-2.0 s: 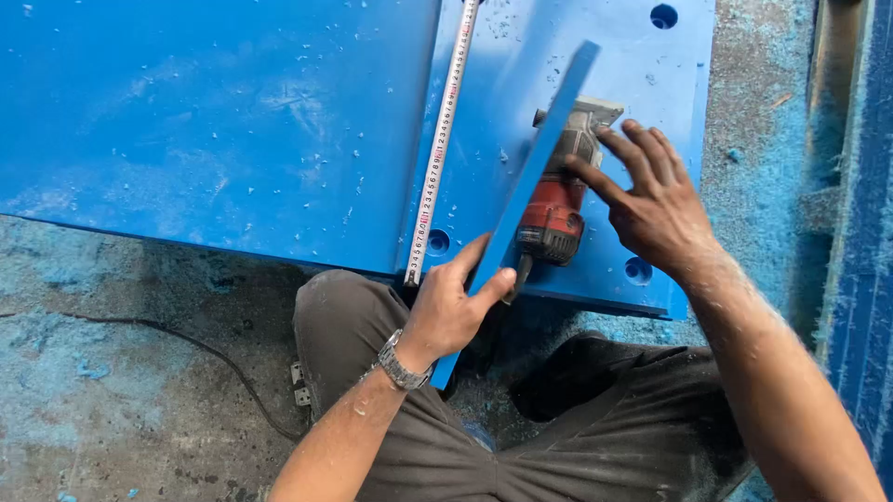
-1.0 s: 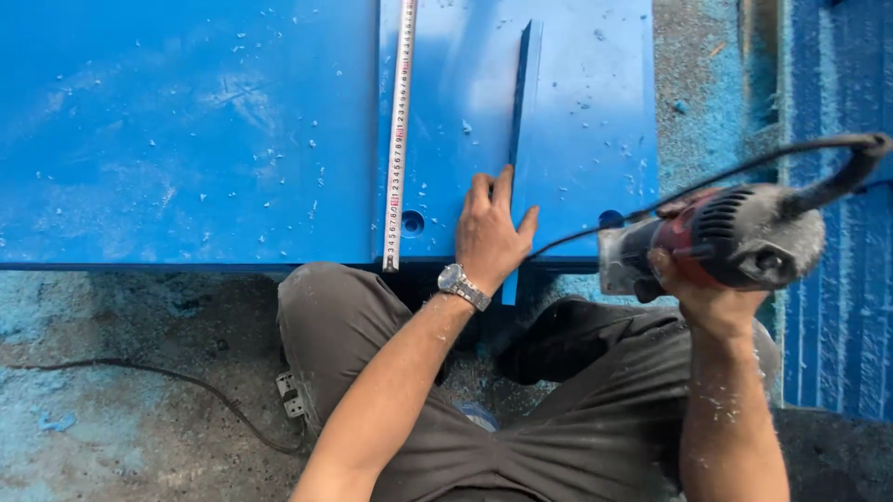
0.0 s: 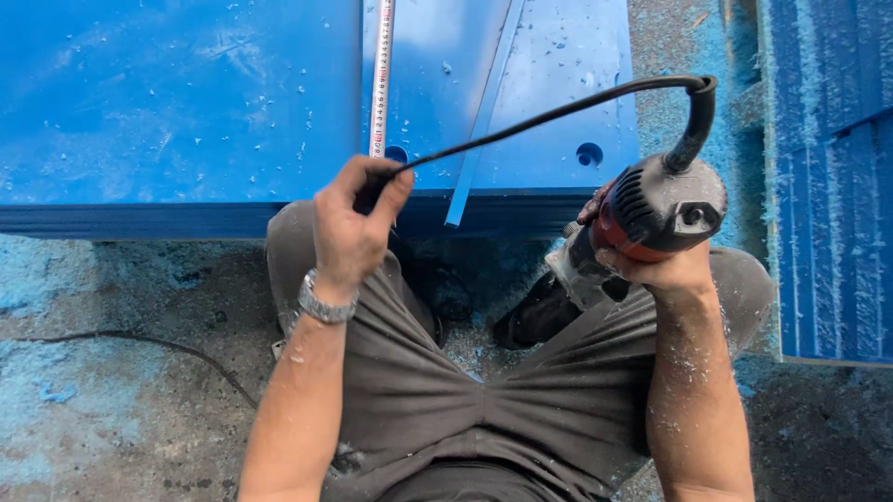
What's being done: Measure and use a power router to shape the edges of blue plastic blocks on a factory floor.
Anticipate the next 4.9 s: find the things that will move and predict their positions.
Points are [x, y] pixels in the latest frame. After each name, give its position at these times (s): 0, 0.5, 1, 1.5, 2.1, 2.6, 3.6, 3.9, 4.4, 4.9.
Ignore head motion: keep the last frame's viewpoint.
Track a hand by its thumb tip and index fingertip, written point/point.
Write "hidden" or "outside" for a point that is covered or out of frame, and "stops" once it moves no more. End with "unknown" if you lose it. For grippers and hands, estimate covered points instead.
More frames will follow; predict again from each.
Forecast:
red and black trim router: [642, 223] [650, 202] [670, 182] [619, 164] [633, 145] [674, 106] [648, 70] [626, 78] [609, 73] [588, 82]
narrow blue plastic strip: [487, 98] [487, 98] [487, 98] [487, 98] [487, 98] [487, 98] [487, 98] [487, 98] [518, 72] [518, 85]
left hand: [410, 176]/[402, 176] [82, 214]/[74, 189] [586, 278]/[614, 267] [658, 182]/[628, 91] [654, 156]/[620, 27] [673, 134]/outside [525, 236]/[502, 175] [482, 168]/[449, 125] [519, 176]/[494, 144] [522, 199]/[500, 171]
right hand: [599, 261]/[619, 185] [594, 223]/[647, 157] [613, 210]/[667, 145] [603, 193]/[633, 130] [647, 158]/[639, 124] [639, 154]/[655, 96] [599, 71]/[647, 35] [586, 86]/[628, 41] [565, 86]/[603, 46] [548, 94]/[579, 55]

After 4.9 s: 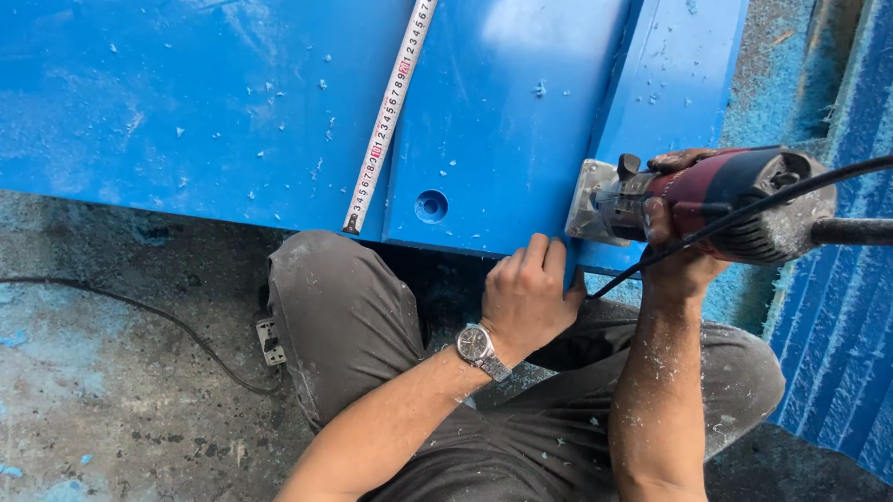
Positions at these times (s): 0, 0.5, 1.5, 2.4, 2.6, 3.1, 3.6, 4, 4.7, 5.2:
red and black trim router: [705, 204] [703, 197] [711, 174] [718, 146] [722, 136] [728, 114] [743, 86] [834, 141] [833, 288] [878, 351]
narrow blue plastic strip: [600, 142] [605, 143] [604, 144] [600, 153] [599, 151] [598, 150] [601, 147] [615, 159] [645, 172] [655, 202]
left hand: [575, 289]/[558, 253] [573, 286]/[561, 237] [568, 289]/[562, 233] [563, 297]/[557, 239] [558, 296]/[554, 240] [552, 298]/[551, 242] [548, 298]/[548, 245] [550, 299]/[545, 251] [604, 304]/[596, 268] outside
right hand: [648, 197]/[705, 169] [650, 192]/[706, 160] [652, 172]/[703, 143] [667, 148]/[714, 118] [669, 138]/[714, 108] [673, 122]/[713, 89] [682, 93]/[728, 60] [765, 144]/[831, 111] [766, 286]/[826, 252] [753, 346]/[809, 271]

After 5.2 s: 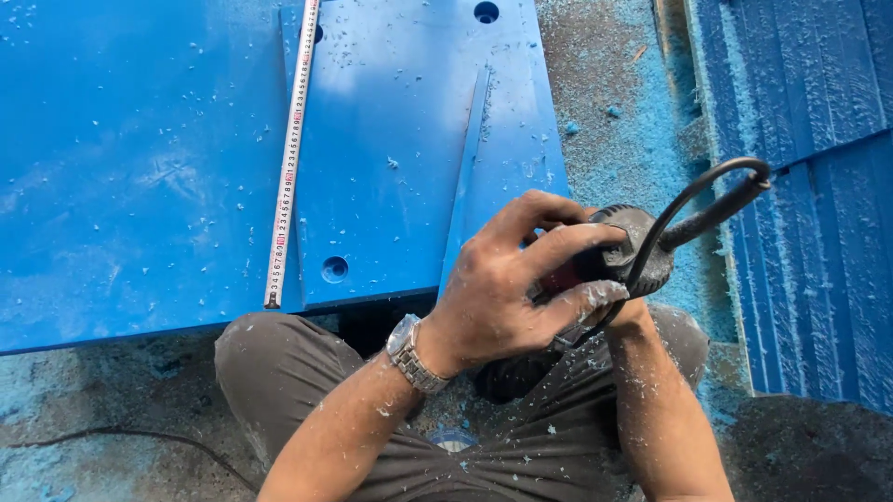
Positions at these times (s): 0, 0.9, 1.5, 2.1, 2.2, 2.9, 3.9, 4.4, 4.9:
red and black trim router: [603, 258] [548, 290] [533, 299] [536, 296] [537, 296] [542, 341] [529, 314] [538, 304] [538, 303]
left hand: [613, 298]/[615, 238] [490, 337]/[498, 319] [479, 340]/[485, 331] [497, 338]/[495, 328] [511, 334]/[500, 327] [500, 390]/[480, 373] [492, 362]/[493, 353] [494, 360]/[499, 328] [511, 333]/[496, 344]
right hand: [562, 291]/[579, 218] [578, 306]/[531, 235] [559, 271]/[530, 233] [558, 253]/[525, 234] [559, 254]/[525, 237] [573, 323]/[548, 297] [547, 268]/[510, 261] [558, 263]/[527, 240] [554, 266]/[524, 243]

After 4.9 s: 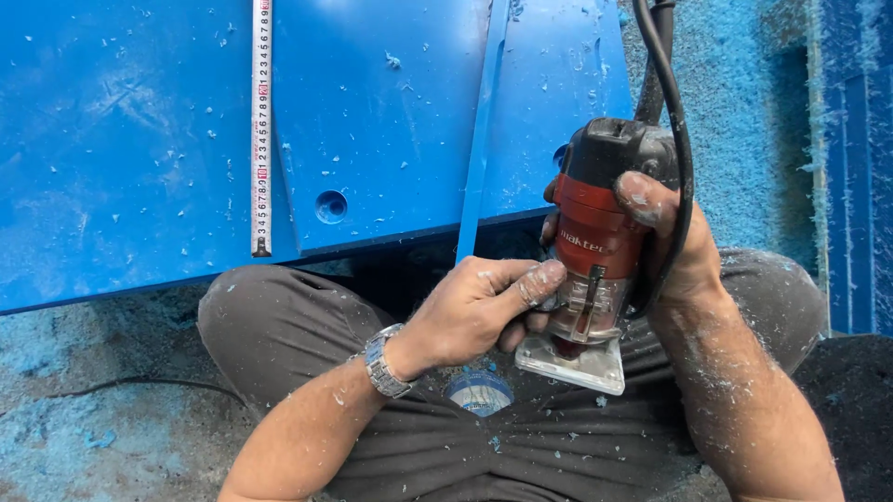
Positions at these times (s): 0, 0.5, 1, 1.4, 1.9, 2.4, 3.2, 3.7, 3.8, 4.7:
red and black trim router: [597, 244] [594, 241] [620, 234] [631, 231] stops
left hand: [559, 285]/[536, 298] [560, 292]/[539, 294] [539, 359]/[533, 261] [554, 384]/[532, 298] [553, 384]/[528, 305] [550, 382]/[526, 305] [554, 380]/[527, 305] [547, 386]/[527, 306] [543, 381]/[526, 305] [550, 378]/[525, 305]
right hand: [629, 187]/[576, 160] [625, 182]/[575, 159] [678, 166]/[601, 141] [707, 164]/[612, 136] [709, 161]/[609, 139] [701, 167]/[602, 147] [748, 189]/[616, 146] [696, 179]/[604, 149] [698, 181]/[609, 145] [694, 176]/[614, 139]

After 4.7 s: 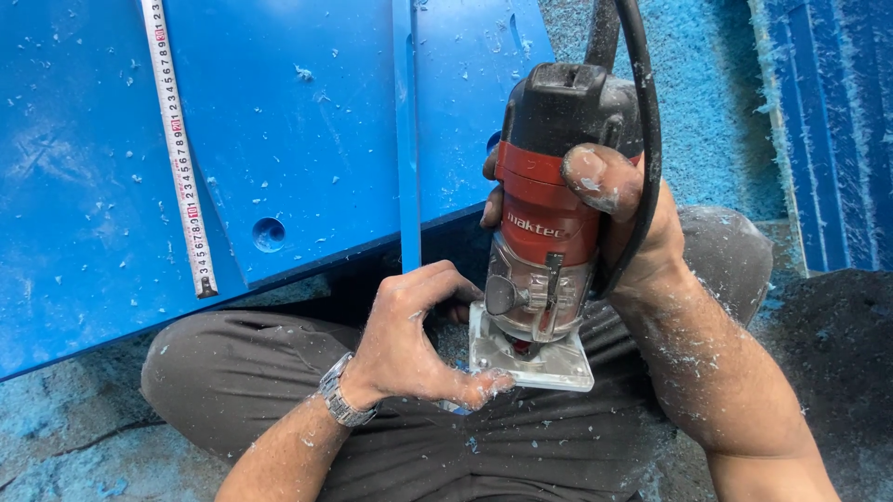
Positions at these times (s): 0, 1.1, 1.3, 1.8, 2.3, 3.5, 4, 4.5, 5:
right hand: [582, 165]/[517, 128] [602, 179]/[519, 137] [602, 179]/[512, 140] [580, 168]/[515, 143] [576, 186]/[512, 149] [583, 183]/[524, 134] [581, 185]/[523, 147] [577, 185]/[509, 150] [569, 176]/[506, 154]

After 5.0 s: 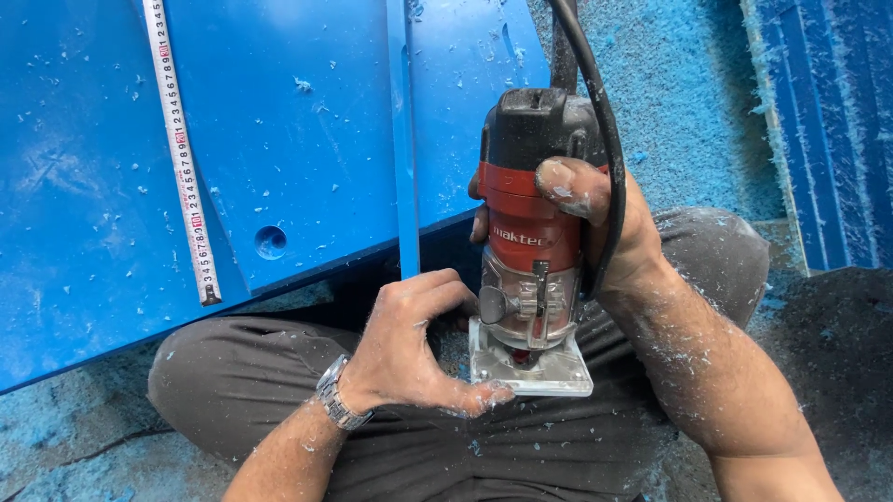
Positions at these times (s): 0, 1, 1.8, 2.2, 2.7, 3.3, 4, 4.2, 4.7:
red and black trim router: [534, 240] [499, 245] [502, 259] [508, 257] [506, 262] [500, 246] [494, 253] [498, 258] [523, 258]
left hand: [499, 394]/[462, 317] [454, 305]/[450, 277] [464, 317]/[467, 313] [481, 318]/[479, 314] [459, 325]/[472, 316] [458, 274]/[484, 306] [460, 313]/[449, 290] [464, 317]/[454, 292] [486, 328]/[481, 306]
right hand: [555, 177]/[497, 158] [508, 167]/[471, 170] [496, 192]/[473, 172] [498, 202]/[479, 160] [503, 197]/[470, 181] [490, 175]/[472, 167] [486, 170]/[472, 144] [491, 173]/[471, 156] [523, 182]/[485, 165]

